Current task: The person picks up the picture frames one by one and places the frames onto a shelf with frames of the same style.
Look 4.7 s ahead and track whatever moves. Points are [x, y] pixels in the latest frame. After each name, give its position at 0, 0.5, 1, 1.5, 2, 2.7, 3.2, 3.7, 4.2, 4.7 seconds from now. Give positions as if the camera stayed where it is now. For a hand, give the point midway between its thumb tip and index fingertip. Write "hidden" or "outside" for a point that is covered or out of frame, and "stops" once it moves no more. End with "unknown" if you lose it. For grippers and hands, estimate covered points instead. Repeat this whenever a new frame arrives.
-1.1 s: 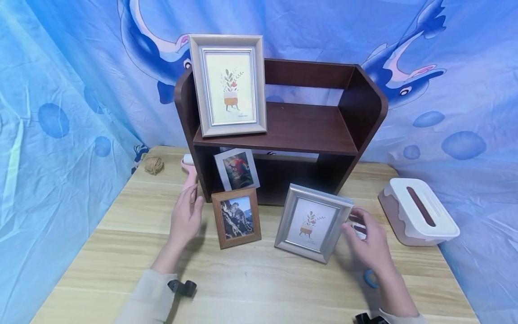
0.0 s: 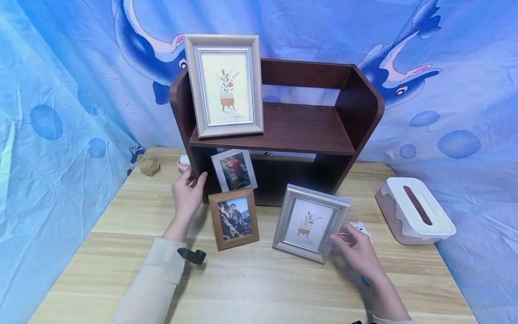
silver frame with plant illustration: [309, 224] [309, 224] [309, 225] [310, 224] [318, 220] [349, 191] [361, 162] [364, 129] [353, 98] [338, 91]
right hand: [329, 232] [329, 234] [329, 233] [329, 232] [339, 230] [376, 203] [391, 182] [392, 150] [379, 113] [358, 103]

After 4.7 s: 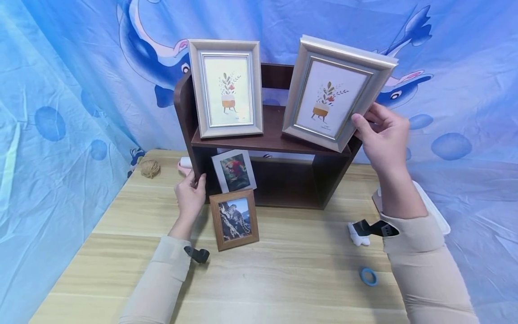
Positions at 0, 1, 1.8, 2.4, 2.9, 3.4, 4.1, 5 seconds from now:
silver frame with plant illustration: [334, 95] [325, 95] stops
left hand: [197, 172] [197, 172] [197, 172] [197, 173] [197, 173] [197, 173] [197, 172] [190, 183]
right hand: [353, 106] [339, 118] [338, 121] [338, 136] [343, 156] [345, 173] [344, 178] [331, 175]

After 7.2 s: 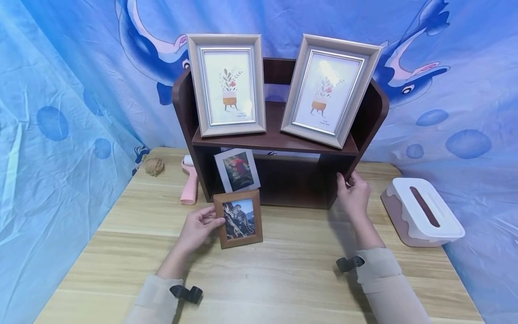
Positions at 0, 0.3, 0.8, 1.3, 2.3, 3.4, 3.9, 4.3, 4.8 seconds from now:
brown wooden frame with mountain photo: [239, 219] [243, 219] [252, 212] [266, 205] [280, 193] [295, 177] [297, 173] stops
left hand: [217, 215] [222, 214] [229, 205] [244, 197] [261, 182] [275, 166] [280, 161] [279, 170] [278, 174]

